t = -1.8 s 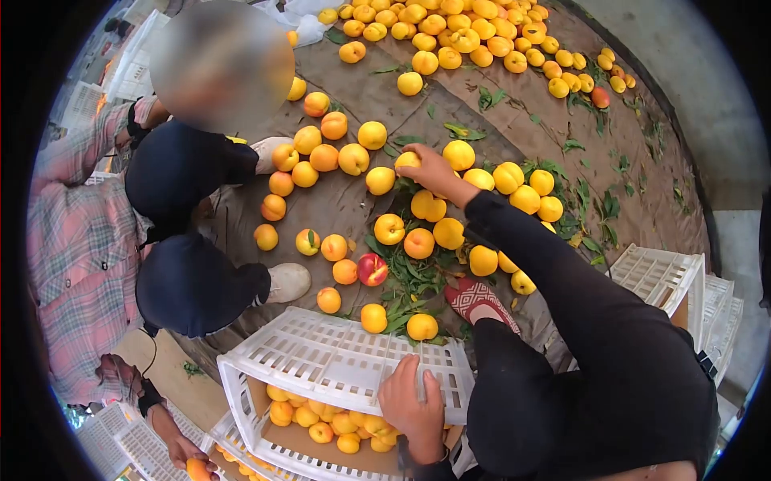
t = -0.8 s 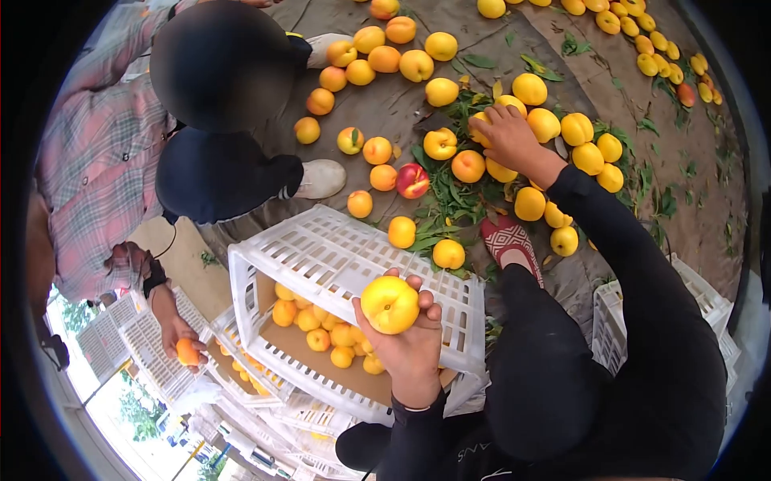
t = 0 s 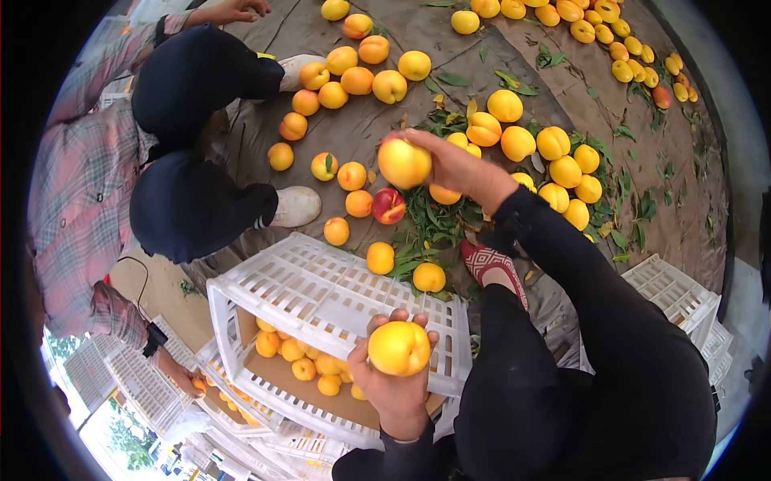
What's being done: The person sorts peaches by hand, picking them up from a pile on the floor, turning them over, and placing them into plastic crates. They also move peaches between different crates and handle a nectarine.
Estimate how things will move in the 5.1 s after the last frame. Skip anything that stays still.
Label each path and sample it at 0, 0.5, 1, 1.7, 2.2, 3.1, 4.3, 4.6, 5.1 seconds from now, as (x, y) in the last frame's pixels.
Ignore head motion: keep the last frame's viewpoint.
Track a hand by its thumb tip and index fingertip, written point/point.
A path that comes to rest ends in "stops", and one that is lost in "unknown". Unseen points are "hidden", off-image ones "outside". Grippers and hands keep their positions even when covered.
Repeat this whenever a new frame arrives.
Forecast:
yellow peach: (399, 348) (454, 451) (392, 416) hidden hidden hidden hidden hidden hidden
yellow peach with red blush: (404, 161) (419, 427) (360, 398) (357, 377) hidden hidden hidden hidden hidden
orange-yellow peach: (352, 176) (352, 176) (352, 176) (352, 176) (352, 176) (352, 176) (358, 306) (396, 365) (447, 382)
creased yellow peach: (483, 129) (483, 129) (483, 129) (483, 129) (483, 129) (483, 129) (483, 129) (484, 128) (483, 215)
left hand: (357, 338)/(381, 317) (410, 444)/(430, 405) (378, 410)/(364, 390) (367, 383)/(339, 374) (353, 381)/(333, 364) (402, 388)/(393, 377) (347, 339)/(341, 305) (359, 353)/(384, 334) (409, 366)/(441, 353)
right hand: (404, 134)/(386, 146) (422, 480)/(386, 455) outside outside outside (502, 338)/(495, 318) (381, 282)/(358, 252) (487, 148)/(472, 126) (506, 186)/(455, 187)

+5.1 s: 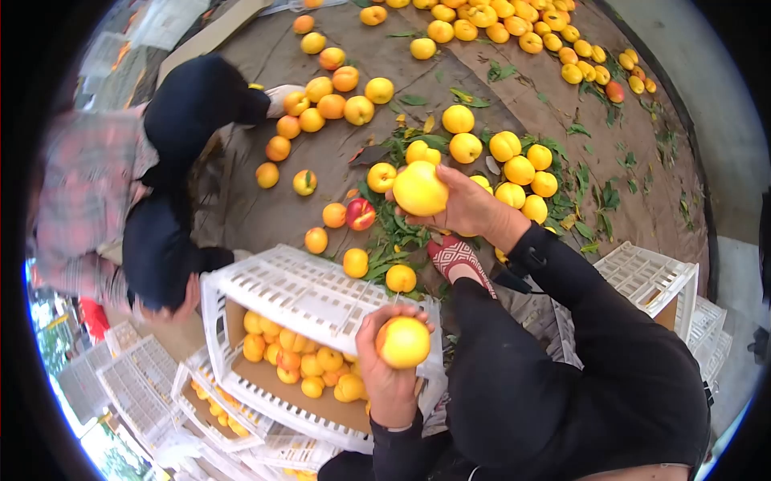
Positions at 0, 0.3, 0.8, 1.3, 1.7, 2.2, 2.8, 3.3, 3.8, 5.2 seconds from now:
orange-yellow peach: (404, 342) (432, 407) (361, 418) hidden hidden hidden hidden hidden hidden hidden
creased yellow peach: (419, 189) (382, 424) (340, 435) (341, 466) (341, 466) (341, 466) (341, 466) hidden hidden hidden
left hand: (364, 320)/(393, 310) (390, 384)/(405, 345) (355, 397)/(330, 383) (307, 410)/(306, 401) (346, 404)/(339, 398) (356, 394)/(333, 385) (347, 392)/(332, 379) (364, 374)/(337, 370) (345, 372)/(338, 376) (400, 307)/(410, 290)
right hand: (438, 166)/(402, 175) (411, 401)/(362, 360) (495, 460)/(478, 464) (503, 447)/(491, 440) (498, 448)/(485, 442) (484, 457)/(470, 449) (487, 457)/(473, 451) (483, 460)/(475, 461) (461, 325)/(445, 321) (509, 186)/(508, 166)

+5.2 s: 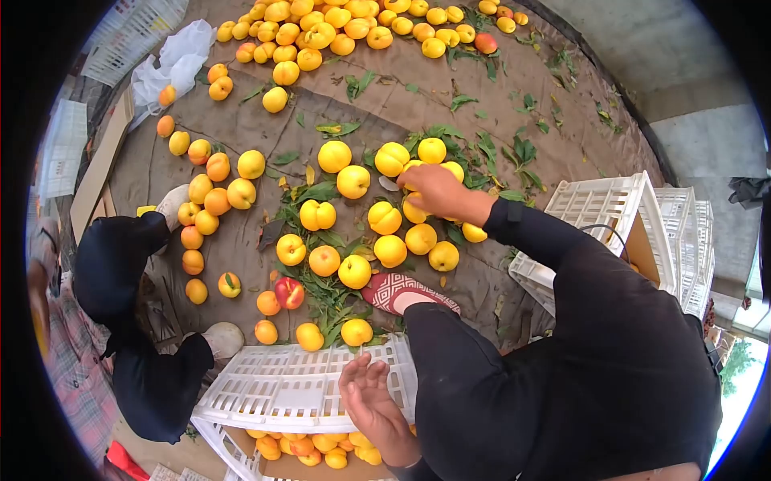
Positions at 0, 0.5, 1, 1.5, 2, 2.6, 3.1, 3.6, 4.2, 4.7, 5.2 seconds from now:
large creased yellow peach: (384, 218) (346, 252) (365, 475) (343, 471) (375, 471) (375, 471) (340, 465) (339, 454) stops
round yellow peach: (420, 238) (420, 238) (417, 240) (406, 259) (320, 480) (310, 423) (330, 431) (324, 426) stops
white cardboard-lined plastic crate: (311, 427) (311, 427) (311, 427) (311, 427) (322, 424) (327, 435) stops
left hand: (348, 385)/(351, 364) (331, 381)/(339, 346) outside/(331, 462) outside/(329, 479) outside outside (368, 467)/(348, 476) (388, 455)/(365, 456) (400, 467)/(378, 468) (375, 430)/(356, 445) (394, 449)/(356, 453)
right hand: (409, 201)/(399, 183) (342, 243)/(331, 243) (427, 251)/(414, 242) (396, 273)/(396, 259) outside (329, 461)/(303, 462) (373, 471)/(352, 458) outside outside outside outside

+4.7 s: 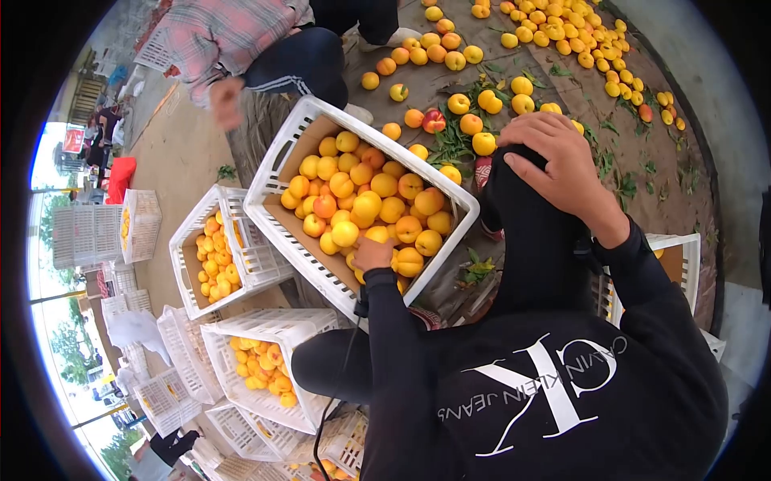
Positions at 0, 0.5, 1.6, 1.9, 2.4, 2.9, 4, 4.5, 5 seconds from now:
lobed yellow peach: (489, 102) (489, 102) (489, 102) (489, 102) (489, 102) (489, 102) (477, 156) (379, 206) (384, 220)
left hand: (393, 239)/(363, 242) (393, 258)/(365, 233) (392, 241)/(369, 219) (396, 240)/(375, 225) (376, 212)/(355, 210) (379, 189)/(359, 189) (473, 110)/(455, 101) (389, 182)/(368, 175) (394, 224)/(363, 207)
right hand: (516, 157)/(512, 142) (509, 155)/(507, 142) (506, 160)/(502, 147) (505, 171)/(504, 154) (498, 136)/(484, 140) (501, 111)/(503, 94) (493, 105)/(470, 109) (553, 123)/(515, 121) (540, 121)/(507, 124)

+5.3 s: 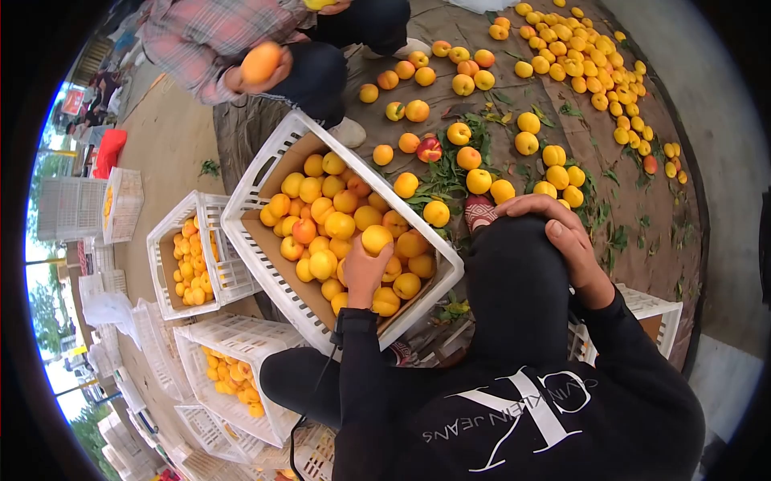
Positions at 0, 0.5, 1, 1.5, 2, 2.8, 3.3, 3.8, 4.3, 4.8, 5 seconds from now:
lobed yellow peach: (377, 239) (387, 238) (418, 260) (421, 260) hidden hidden hidden hidden hidden hidden hidden
left hand: (388, 247)/(362, 233) (400, 245)/(377, 222) (424, 269)/(404, 239) (451, 289)/(434, 272) (437, 308)/(425, 289) (440, 306)/(428, 289) (440, 302)/(434, 287) (389, 270)/(381, 251) (407, 264)/(396, 244) (420, 279)/(408, 246) (393, 263)/(383, 229)
right hand: (551, 225)/(513, 214) (559, 219)/(516, 210) (557, 216)/(517, 209) (529, 256)/(511, 219) (460, 283)/(433, 264) (466, 273)/(452, 262) (461, 284)/(461, 271) (410, 292)/(374, 265) (543, 265)/(540, 249) (540, 260)/(538, 247) (543, 259)/(541, 247)

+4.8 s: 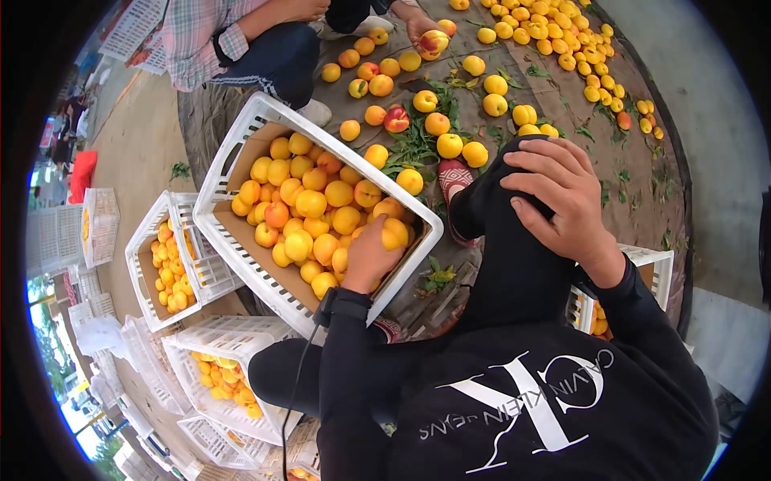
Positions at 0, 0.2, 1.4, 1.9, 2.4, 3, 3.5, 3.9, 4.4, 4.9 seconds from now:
yellow peach with pink blush: (495, 105) (495, 105) (495, 105) (488, 105) (515, 61) (310, 237) (317, 240) stops
left hand: (399, 246)/(383, 213) (369, 232)/(355, 199) (436, 159)/(417, 132) (449, 166)/(445, 149) (342, 246)/(339, 231) (341, 280)/(327, 256) (343, 287)/(325, 263) (344, 273)/(319, 258) (326, 264)/(311, 248) (330, 277)/(312, 254)
right hand: (521, 197)/(517, 183) (525, 196)/(520, 182) (512, 126)/(514, 115) (482, 107)/(488, 95) (533, 41)/(495, 51) (293, 252)/(306, 216) (317, 240)/(314, 233) (325, 250)/(320, 243) (351, 272)/(333, 268) (353, 265)/(341, 253)

